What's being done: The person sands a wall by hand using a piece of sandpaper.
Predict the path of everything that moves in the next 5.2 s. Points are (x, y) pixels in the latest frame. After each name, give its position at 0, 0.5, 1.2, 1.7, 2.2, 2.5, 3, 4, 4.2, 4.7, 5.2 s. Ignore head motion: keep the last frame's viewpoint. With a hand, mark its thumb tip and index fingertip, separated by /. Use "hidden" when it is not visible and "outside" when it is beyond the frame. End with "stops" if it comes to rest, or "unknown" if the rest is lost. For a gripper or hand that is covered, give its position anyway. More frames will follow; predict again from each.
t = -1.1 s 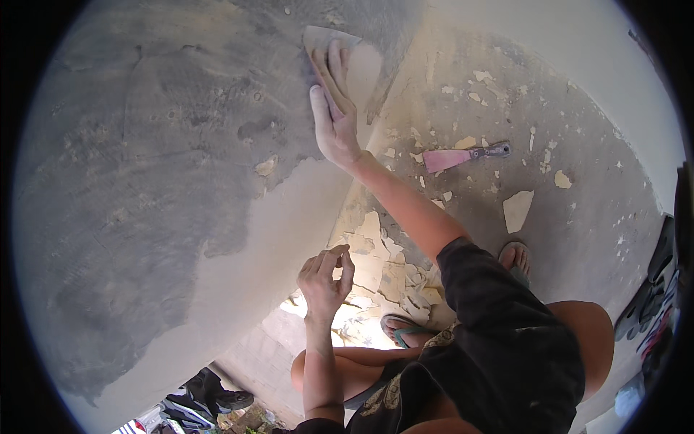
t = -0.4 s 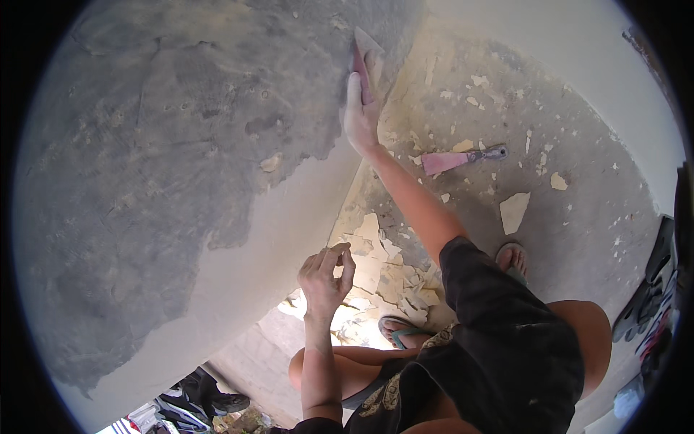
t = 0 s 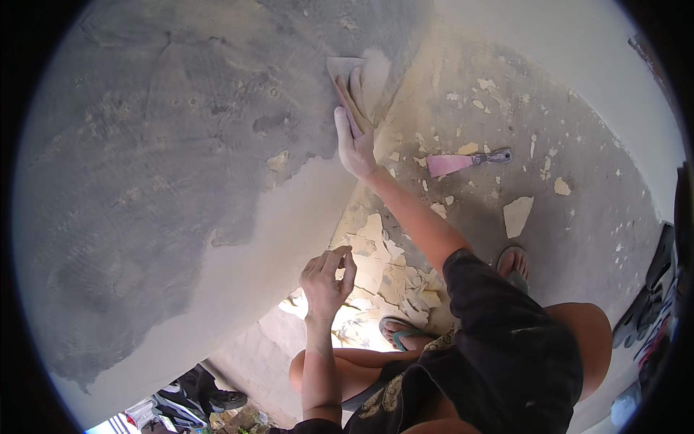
folded sheet of sandpaper: (347, 89) (370, 79) (351, 120) (382, 120) (344, 138) (341, 125) (402, 96) (344, 139) (374, 91) (352, 131) (346, 154)
right hand: (358, 96)/(356, 69) (349, 104)/(346, 79) (342, 144)/(338, 120) (367, 132)/(369, 113) (348, 149)/(344, 126) (349, 141)/(345, 116) (376, 108)/(379, 89) (342, 151)/(349, 122) (353, 123)/(362, 99) (342, 150)/(349, 124) (346, 161)/(349, 136)

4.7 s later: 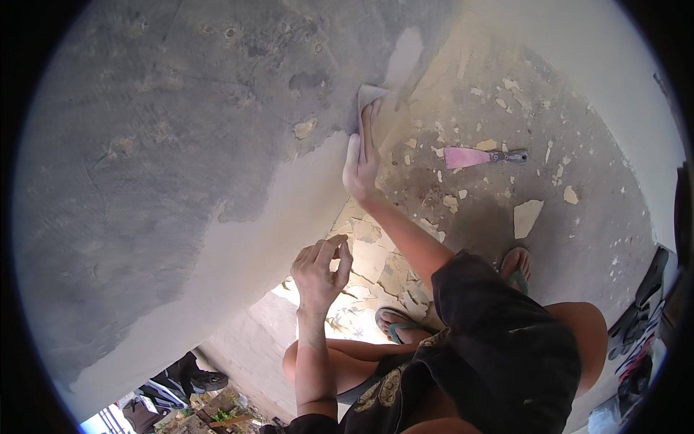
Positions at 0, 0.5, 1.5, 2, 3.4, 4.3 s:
folded sheet of sandpaper: (369, 112) (360, 136) (374, 84) (419, 24) (396, 88) (367, 116)
left hand: (344, 244)/(345, 239) (344, 241)/(346, 236) (354, 238)/(356, 233) (356, 237)/(359, 233) (347, 243)/(349, 239) (343, 248)/(345, 244)
right hand: (357, 130)/(366, 104) (359, 143)/(365, 117) (367, 111)/(372, 81) (397, 49)/(401, 25) (374, 113)/(379, 95) (345, 145)/(347, 123)

